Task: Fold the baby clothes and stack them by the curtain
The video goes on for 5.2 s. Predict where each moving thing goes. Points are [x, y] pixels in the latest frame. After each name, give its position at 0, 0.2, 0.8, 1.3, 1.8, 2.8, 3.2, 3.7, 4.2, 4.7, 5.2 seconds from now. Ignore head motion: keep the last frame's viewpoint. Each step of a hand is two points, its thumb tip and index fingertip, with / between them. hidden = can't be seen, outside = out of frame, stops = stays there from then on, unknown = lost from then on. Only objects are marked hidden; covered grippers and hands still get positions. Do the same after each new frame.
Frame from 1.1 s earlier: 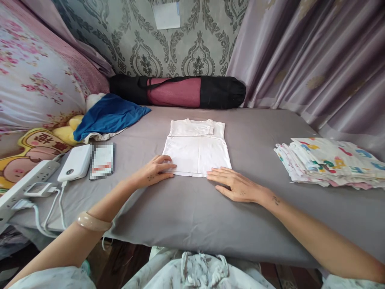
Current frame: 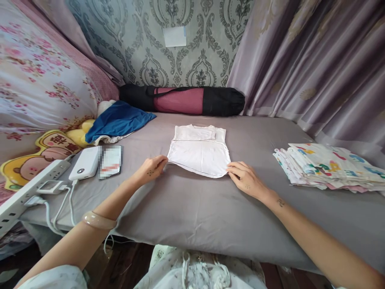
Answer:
white baby shirt: [199, 152] [199, 151] [200, 158] [201, 148] [202, 142] stops
left hand: [167, 162]/[168, 163] [170, 167]/[171, 162] [165, 174]/[169, 175] [175, 138]/[175, 140] [178, 129]/[178, 129] [177, 132]/[173, 133] [176, 146]/[171, 149] [173, 149]/[171, 151] [196, 142]/[196, 137] [202, 149]/[197, 138] [196, 140]/[195, 135]
right hand: [231, 172]/[224, 172] [233, 170]/[225, 168] [243, 181]/[231, 179] [232, 144]/[227, 145] [227, 133]/[225, 133] [228, 134]/[229, 137] [227, 149]/[230, 155] [227, 152]/[229, 157] [207, 140]/[205, 134] [202, 145]/[204, 138] [198, 140]/[197, 134]

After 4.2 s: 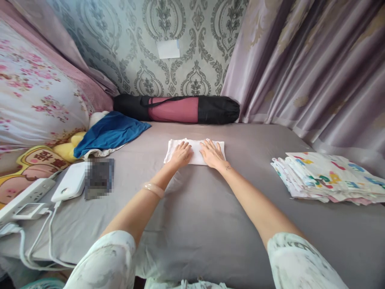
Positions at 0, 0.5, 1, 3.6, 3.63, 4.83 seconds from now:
left hand: [191, 153]/[191, 147] [197, 160]/[192, 148] [191, 151]/[190, 144] unknown
right hand: [202, 151]/[201, 144] [198, 156]/[199, 148] [193, 150]/[193, 144] [195, 149]/[193, 143] [196, 149]/[194, 143] [206, 149]/[212, 143]

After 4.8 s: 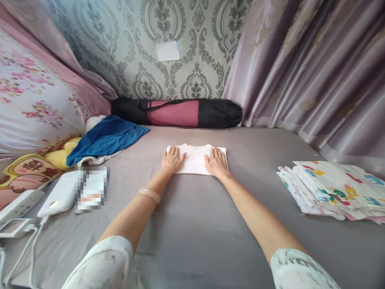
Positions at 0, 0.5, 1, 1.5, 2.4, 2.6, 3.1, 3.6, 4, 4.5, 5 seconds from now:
left hand: [185, 154]/[179, 148] [182, 153]/[177, 146] [185, 155]/[180, 149] [191, 156]/[189, 149] [193, 154]/[190, 149] [191, 157]/[188, 150] [181, 159]/[177, 153] [164, 157]/[164, 152] [160, 158]/[162, 151] stops

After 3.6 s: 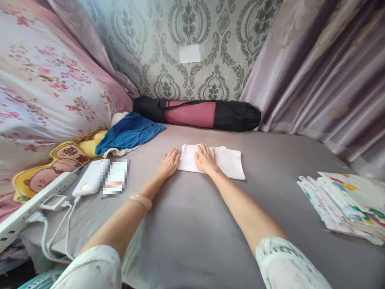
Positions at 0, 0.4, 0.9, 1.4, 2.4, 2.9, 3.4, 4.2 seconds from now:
left hand: [179, 155]/[179, 150] [176, 156]/[177, 149] [175, 156]/[177, 149] [176, 154]/[178, 148] [187, 165]/[190, 157] [188, 165]/[189, 157] [188, 165]/[189, 157] [208, 164]/[208, 158]
right hand: [197, 154]/[199, 147] [192, 153]/[195, 147] [184, 153]/[187, 146] [179, 155]/[181, 147] [206, 154]/[210, 148] [219, 154]/[226, 149] [229, 160]/[235, 154] [215, 162]/[215, 156]

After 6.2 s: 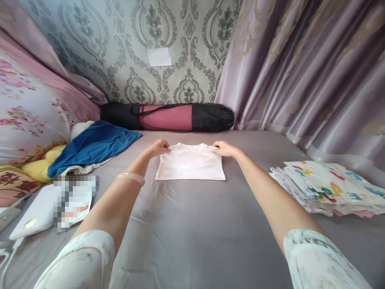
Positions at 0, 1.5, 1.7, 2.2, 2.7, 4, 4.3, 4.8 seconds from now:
white baby shirt: [191, 162] [195, 181] stops
left hand: [171, 151]/[170, 149] [194, 180]/[191, 169] [194, 181]/[191, 170] [194, 173]/[194, 166] [193, 172]/[192, 164] [175, 171]/[172, 163] [177, 173]/[173, 164] [182, 182]/[176, 170]
right hand: [213, 151]/[211, 150] [198, 182]/[196, 170] [198, 183]/[196, 171] [198, 174]/[194, 165] [200, 171]/[199, 162] [214, 170]/[215, 161] [211, 171]/[213, 162] [203, 181]/[203, 168]

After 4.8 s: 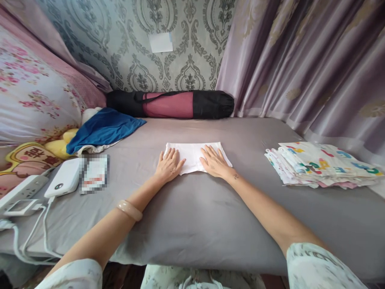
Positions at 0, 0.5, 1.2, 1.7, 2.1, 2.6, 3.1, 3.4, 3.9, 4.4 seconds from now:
left hand: [183, 160]/[178, 151] [179, 160]/[178, 152] [159, 159]/[162, 149] [161, 159]/[162, 149] [159, 156]/[161, 149] [168, 154]/[168, 148] [181, 161]/[180, 153] stops
right hand: [202, 159]/[202, 150] [192, 158]/[193, 149] [177, 159]/[180, 149] [171, 158]/[174, 149] [165, 153]/[166, 146] [175, 148]/[176, 141] [182, 152]/[183, 146] [192, 151]/[195, 145] [208, 151]/[211, 144] [211, 151]/[213, 145]

